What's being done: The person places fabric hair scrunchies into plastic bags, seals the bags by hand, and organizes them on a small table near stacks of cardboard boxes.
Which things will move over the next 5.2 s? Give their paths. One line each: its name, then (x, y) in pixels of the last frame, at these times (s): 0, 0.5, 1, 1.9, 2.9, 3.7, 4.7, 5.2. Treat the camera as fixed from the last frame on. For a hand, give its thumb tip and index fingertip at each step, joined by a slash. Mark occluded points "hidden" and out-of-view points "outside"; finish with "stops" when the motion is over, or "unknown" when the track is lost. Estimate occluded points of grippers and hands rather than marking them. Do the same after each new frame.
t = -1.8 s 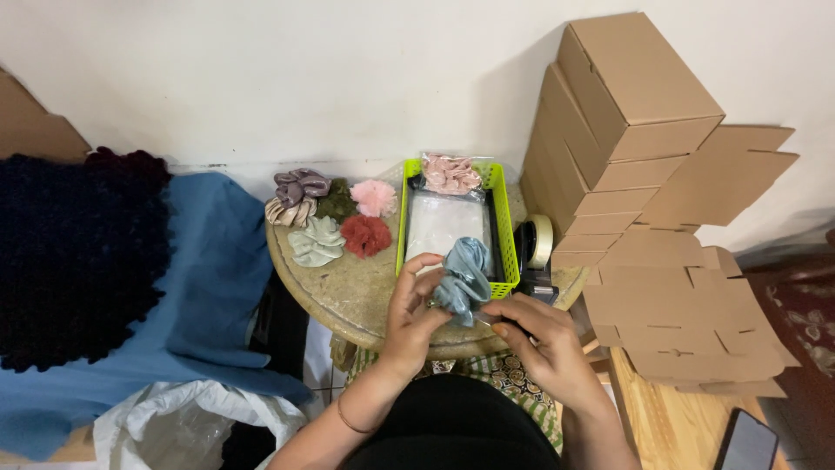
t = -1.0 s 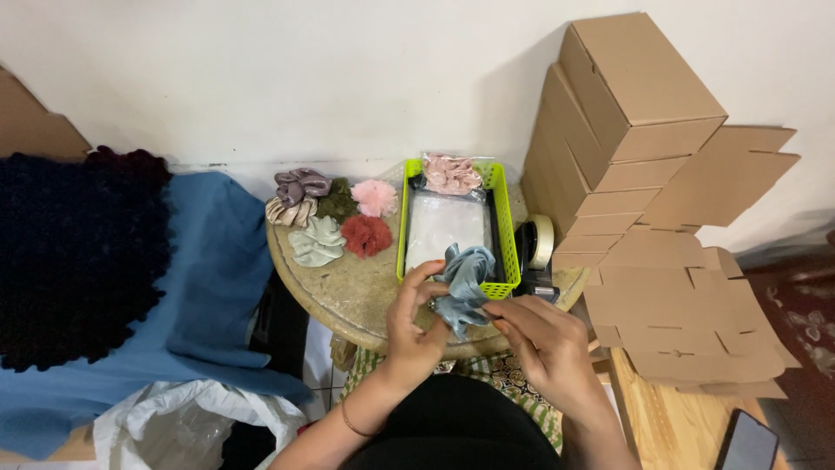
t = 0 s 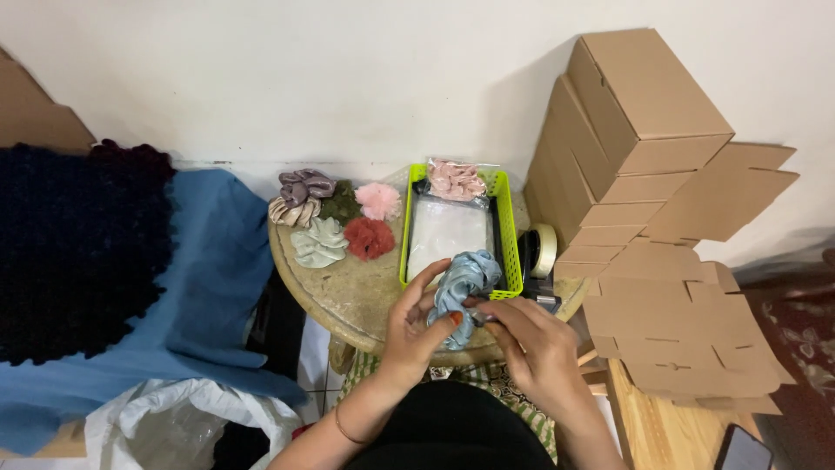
light blue satin scrunchie: (465, 290) (455, 284) (458, 291) (457, 281) (441, 239) (483, 196) (490, 198) (501, 191)
black thread snips: (480, 316) (475, 305) (480, 312) (499, 310) hidden (427, 324) stops
left hand: (462, 319)/(450, 264) (454, 315)/(444, 282) (448, 328)/(450, 310) (446, 310)/(450, 307) (433, 227)/(430, 217) (482, 189)/(465, 171) (441, 225)/(442, 201) (429, 212)/(437, 185)
right hand: (489, 324)/(481, 305) (495, 317)/(483, 302) (496, 331)/(479, 306) (507, 317)/(498, 296) (419, 343)/(403, 323) (469, 210)/(499, 173) (483, 200)/(513, 177) (503, 194)/(512, 185)

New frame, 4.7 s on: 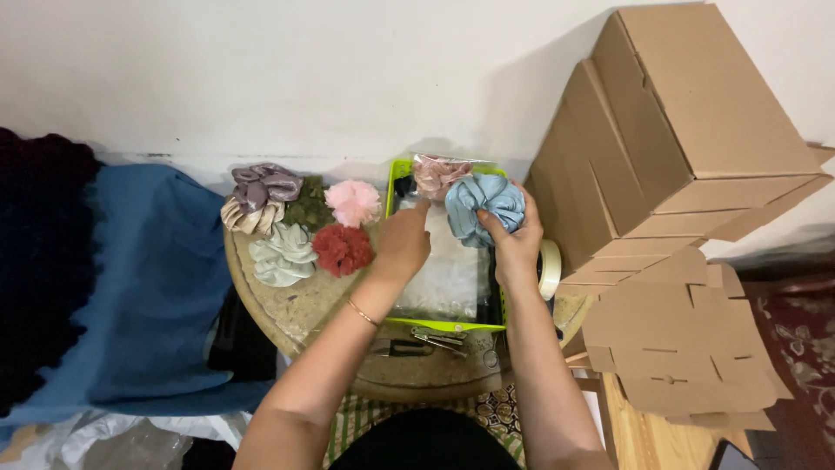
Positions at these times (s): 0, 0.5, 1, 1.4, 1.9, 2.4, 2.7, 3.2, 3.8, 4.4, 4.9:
light blue satin scrunchie: (484, 208) (497, 199) (484, 203) (473, 209) (491, 207) (539, 197) (524, 225) (489, 267) (487, 288) (482, 308) (441, 305)
clear plastic bag: hidden (437, 238) (440, 227) (451, 231) (455, 202) (493, 156) (481, 178) (456, 228) (464, 234) (416, 262) (416, 274)
left hand: (425, 236)/(428, 206) (410, 228)/(421, 193) (419, 218)/(424, 199) (439, 210)/(435, 193) (448, 249)/(449, 219) (442, 255)/(455, 212) (385, 190)/(403, 186) (382, 225)/(381, 202) (388, 264)/(368, 217) (408, 293)/(399, 257) (397, 299)/(413, 288)
right hand: (476, 210)/(512, 182) (499, 204)/(511, 191) (501, 220)/(494, 185) (460, 229)/(468, 218) (494, 189)/(499, 198) (557, 161)/(561, 180) (558, 196)/(550, 213) (517, 236)/(512, 246) (516, 260)/(513, 263) (491, 309)/(494, 263) (464, 303)/(432, 293)

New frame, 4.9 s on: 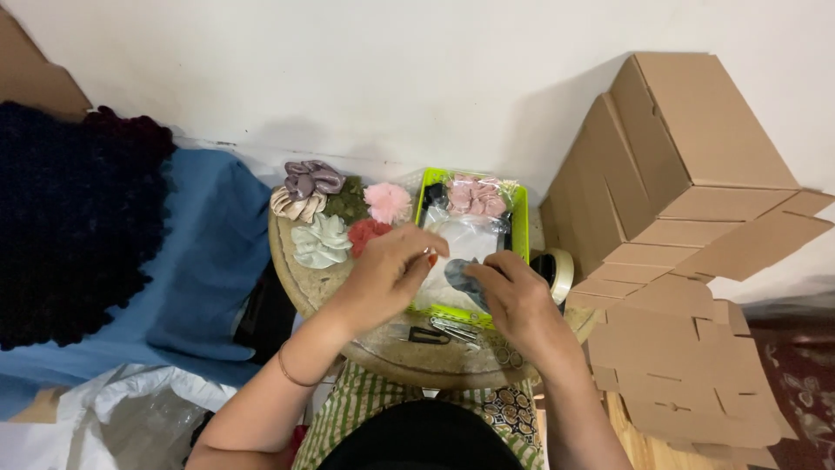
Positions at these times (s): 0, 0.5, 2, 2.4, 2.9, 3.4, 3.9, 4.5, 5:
light blue satin scrunchie: (468, 279) (480, 294) (496, 287) (504, 288) (476, 276) (459, 272) (437, 273) (452, 292) (458, 295)
clear plastic bag: (450, 248) (448, 244) (434, 260) (435, 261) (440, 257) (445, 261) (447, 268) (468, 295) (478, 302)
left hand: (432, 266)/(448, 256) (403, 261)/(438, 238) (465, 308)/(484, 246) (465, 311)/(486, 250) (468, 317)/(496, 254) (479, 315)/(501, 243) (478, 314)/(507, 247) (443, 244)/(408, 193) (446, 285)/(439, 255)
right hand: (489, 279)/(462, 267) (500, 300)/(474, 263) (503, 265)/(514, 265) (500, 302)/(510, 272) (498, 296)/(506, 245) (497, 296)/(502, 271) (487, 299)/(476, 286) (489, 306)/(482, 250) (494, 285)/(491, 272)

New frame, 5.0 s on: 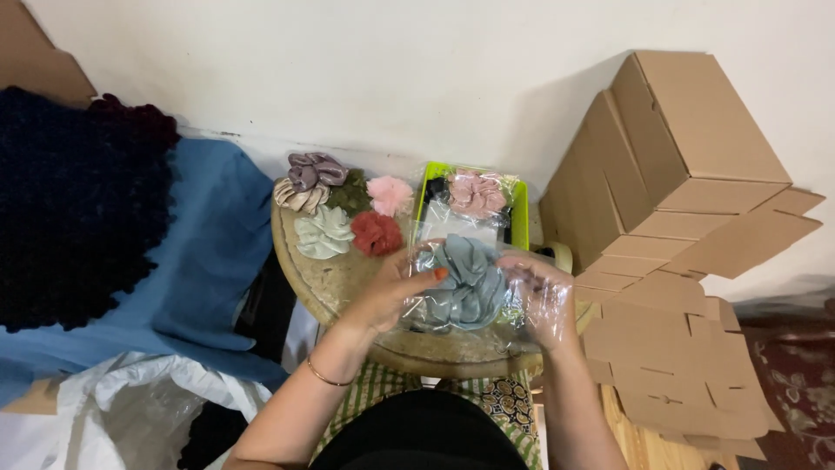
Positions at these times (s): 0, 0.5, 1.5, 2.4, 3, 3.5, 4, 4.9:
light blue satin scrunchie: (461, 283) (469, 299) (456, 276) (463, 343) (460, 374) (455, 412) stops
clear plastic bag: (480, 290) (496, 302) (471, 249) (463, 313) (459, 355) (452, 409) stops
left hand: (450, 272)/(443, 244) (461, 293)/(462, 255) (439, 315)/(444, 286) (419, 272)/(450, 267) (453, 327)/(458, 313) (441, 370)/(446, 358) (414, 380)/(421, 373) (435, 412)/(421, 327)
right hand: (496, 274)/(494, 261) (508, 296)/(499, 256) (496, 259)/(490, 249) (506, 292)/(495, 288) (479, 333)/(484, 307) (484, 371)/(484, 360) (489, 377)/(481, 384) (483, 415)/(513, 331)

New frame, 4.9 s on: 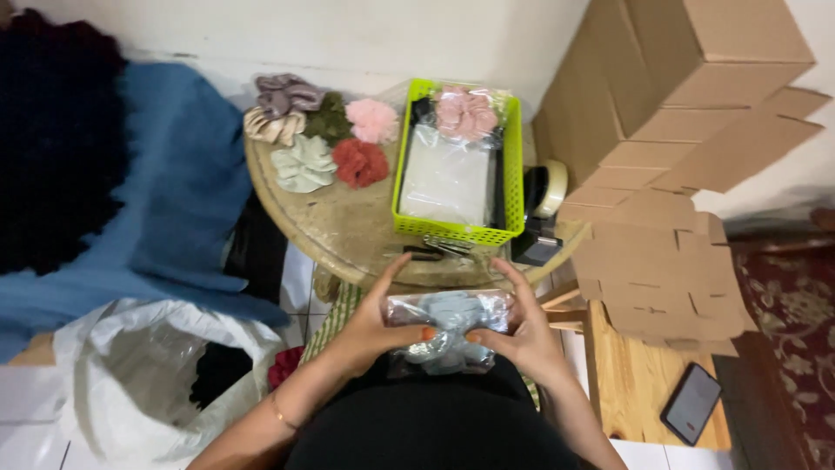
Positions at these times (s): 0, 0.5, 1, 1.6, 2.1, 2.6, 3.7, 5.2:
light blue satin scrunchie: (447, 332) (443, 303) (423, 277) (429, 287) (433, 287) (431, 286) (432, 245) (431, 259)
clear plastic bag: (447, 329) (441, 299) (421, 274) (427, 284) (430, 285) (429, 284) (428, 246) (434, 256)
left hand: (431, 333)/(413, 255) (429, 312)/(428, 298) (422, 285)/(410, 281) (411, 303)/(412, 292) (423, 301)/(415, 288) (421, 300)/(415, 287) (430, 259)/(418, 250) (434, 276)/(418, 252)
right hand: (478, 334)/(506, 253) (556, 245)/(558, 223) (552, 224)/(548, 228) (558, 231)/(554, 232) (562, 240)/(561, 235) (554, 246)/(552, 252) (526, 275)/(531, 258) (435, 283)/(494, 222)

